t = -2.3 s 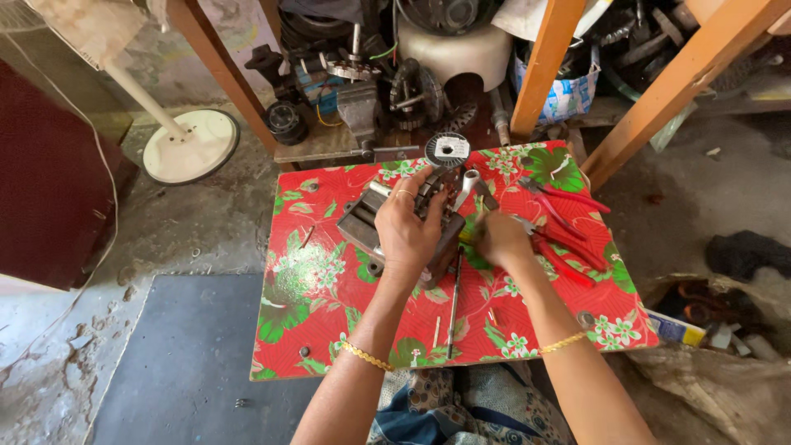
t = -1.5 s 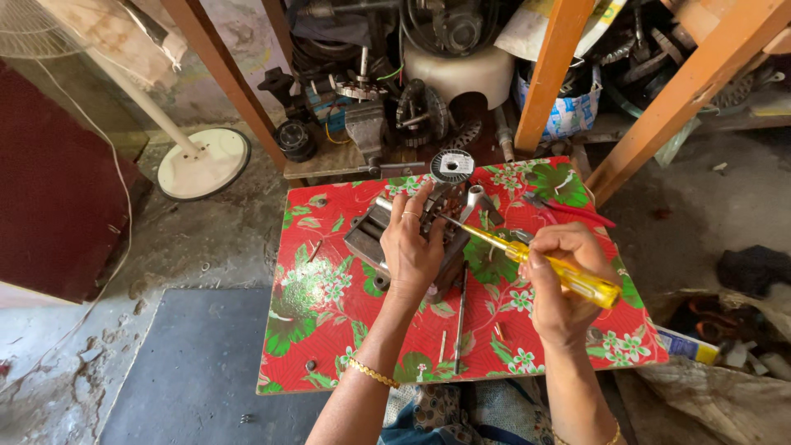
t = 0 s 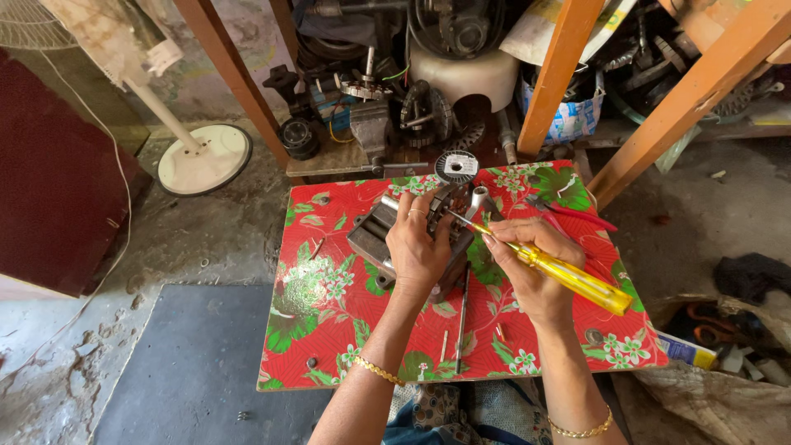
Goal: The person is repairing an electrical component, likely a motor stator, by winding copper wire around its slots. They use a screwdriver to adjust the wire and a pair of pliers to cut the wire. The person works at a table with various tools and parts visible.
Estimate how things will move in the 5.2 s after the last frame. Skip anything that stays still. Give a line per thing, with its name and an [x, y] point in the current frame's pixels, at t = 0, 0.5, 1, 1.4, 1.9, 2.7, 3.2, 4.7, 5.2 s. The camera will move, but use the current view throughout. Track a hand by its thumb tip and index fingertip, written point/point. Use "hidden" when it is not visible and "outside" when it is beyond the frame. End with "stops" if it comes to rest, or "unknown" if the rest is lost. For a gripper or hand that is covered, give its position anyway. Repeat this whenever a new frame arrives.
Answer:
yellow-handled screwdriver: [544, 262] [548, 252] [543, 253] [556, 256] [551, 258] [532, 269] [540, 268] [526, 280] [527, 316]
right hand: [493, 238]/[500, 235] [496, 234]/[506, 233] [496, 235]/[504, 235] [513, 231]/[522, 231] [505, 232]/[514, 233] [488, 240]/[498, 241] [494, 242]/[504, 241] [483, 253]/[493, 253] [500, 295]/[500, 292]

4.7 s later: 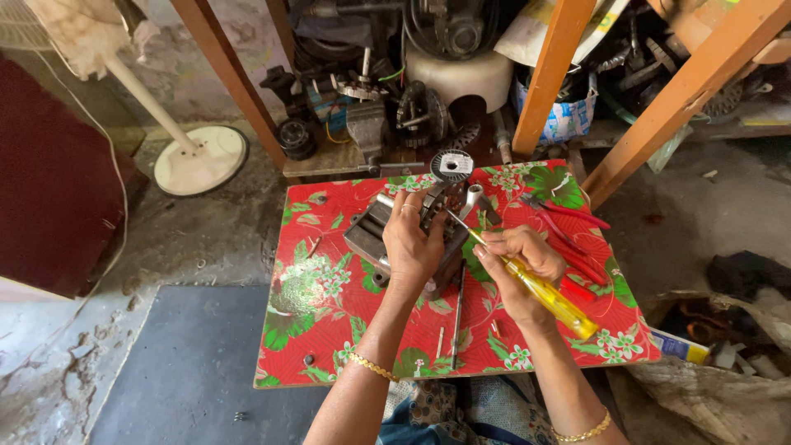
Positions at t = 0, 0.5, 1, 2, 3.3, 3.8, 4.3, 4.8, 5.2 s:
yellow-handled screwdriver: [525, 277] [525, 313] [487, 293] [472, 291] stops
left hand: [440, 211]/[429, 187] [447, 215]/[435, 191] [444, 211]/[430, 186] [440, 211]/[428, 185] [455, 208]/[458, 206] [462, 226]/[463, 221] [453, 221]/[455, 221] stops
right hand: [481, 249]/[491, 249] [497, 291]/[497, 289] [486, 283]/[476, 270] [496, 267]/[503, 247] [493, 269]/[503, 250] [494, 269]/[504, 250] [488, 268]/[501, 252] [486, 268]/[501, 258] [486, 270]/[499, 260]

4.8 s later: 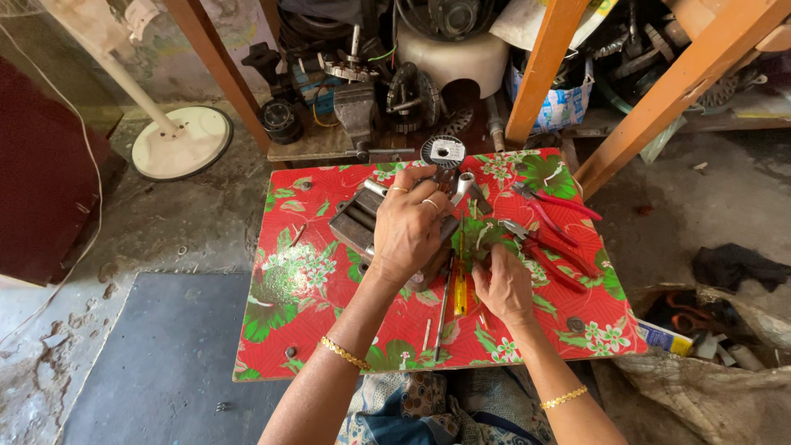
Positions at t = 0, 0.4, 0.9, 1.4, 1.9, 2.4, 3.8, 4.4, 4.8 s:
thin copper wire: hidden hidden hidden hidden [466, 198] [448, 207] [424, 189] [436, 184] [439, 175]
left hand: [441, 215]/[442, 212] [437, 216]/[445, 212] [440, 211]/[442, 211] [436, 216]/[446, 212] [441, 216]/[448, 212] [444, 218]/[449, 213] [405, 156]/[403, 156] [419, 165]/[420, 165] [426, 172]/[428, 171]
right hand: [477, 263]/[491, 253] [476, 265]/[489, 255] [478, 264]/[488, 255] [456, 241]/[484, 208] [479, 207]/[476, 198] [450, 221]/[441, 199] [439, 210]/[438, 206] [450, 210]/[446, 199] [523, 187]/[505, 197]

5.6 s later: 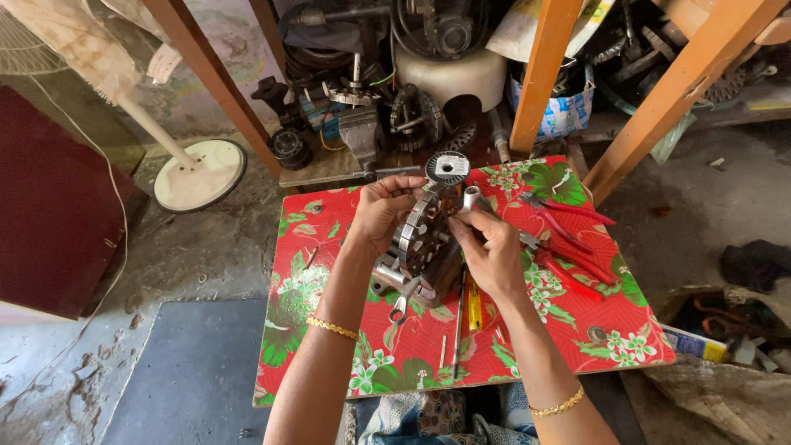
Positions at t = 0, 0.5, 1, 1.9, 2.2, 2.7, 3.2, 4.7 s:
thin copper wire: [439, 205] [445, 225] [445, 225] [446, 233] [454, 219] [449, 201] [430, 192] [440, 194]
left hand: [417, 200]/[422, 181] [442, 217]/[426, 191] [441, 207]/[418, 205] [434, 222]/[449, 207] [448, 230]/[456, 213] [434, 200]/[439, 202] [395, 164]/[412, 185] [421, 196]/[425, 188]
right hand: [453, 225]/[451, 222] [452, 234]/[451, 232] [450, 238]/[452, 236] [454, 243]/[453, 240] [469, 224]/[465, 223] [470, 198]/[464, 204] [456, 210]/[451, 205] [516, 201]/[505, 206]

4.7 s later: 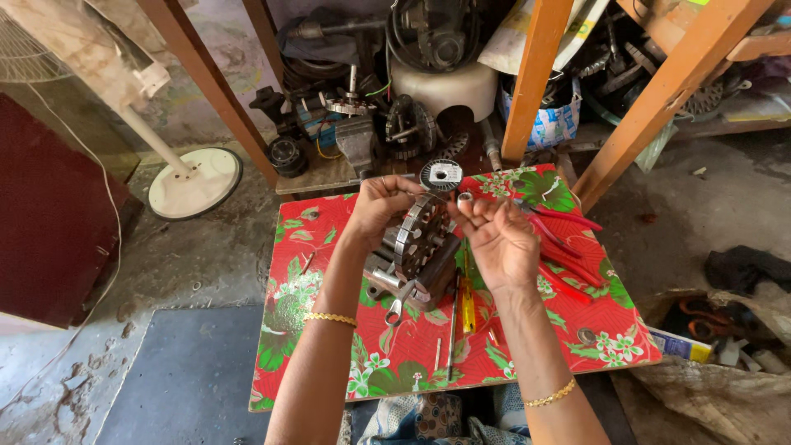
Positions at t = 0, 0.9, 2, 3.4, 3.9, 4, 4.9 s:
thin copper wire: [434, 198] [436, 211] [442, 237] hidden hidden hidden [439, 213]
left hand: [416, 200]/[419, 192] [411, 206]/[414, 197] [437, 206]/[418, 202] stops
right hand: [506, 203]/[496, 209] [452, 223]/[448, 224] [447, 245]/[446, 251] [488, 236]/[487, 247] [490, 217]/[497, 232] [504, 221]/[512, 236] [443, 217]/[444, 219]

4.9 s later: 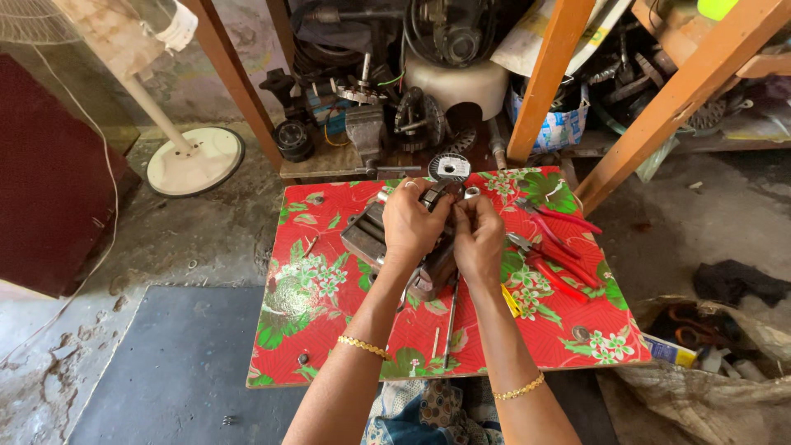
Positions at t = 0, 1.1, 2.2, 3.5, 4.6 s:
thin copper wire: [454, 205] [454, 223] [442, 195] [458, 175] [460, 213]
left hand: [449, 197]/[433, 191] [450, 196]/[435, 184] [441, 176]/[445, 177] [434, 164]/[433, 178] [440, 176]/[435, 182]
right hand: [458, 209]/[459, 211] [460, 231]/[458, 229] [445, 211]/[445, 204] [493, 174]/[489, 182] [481, 222]/[480, 234]

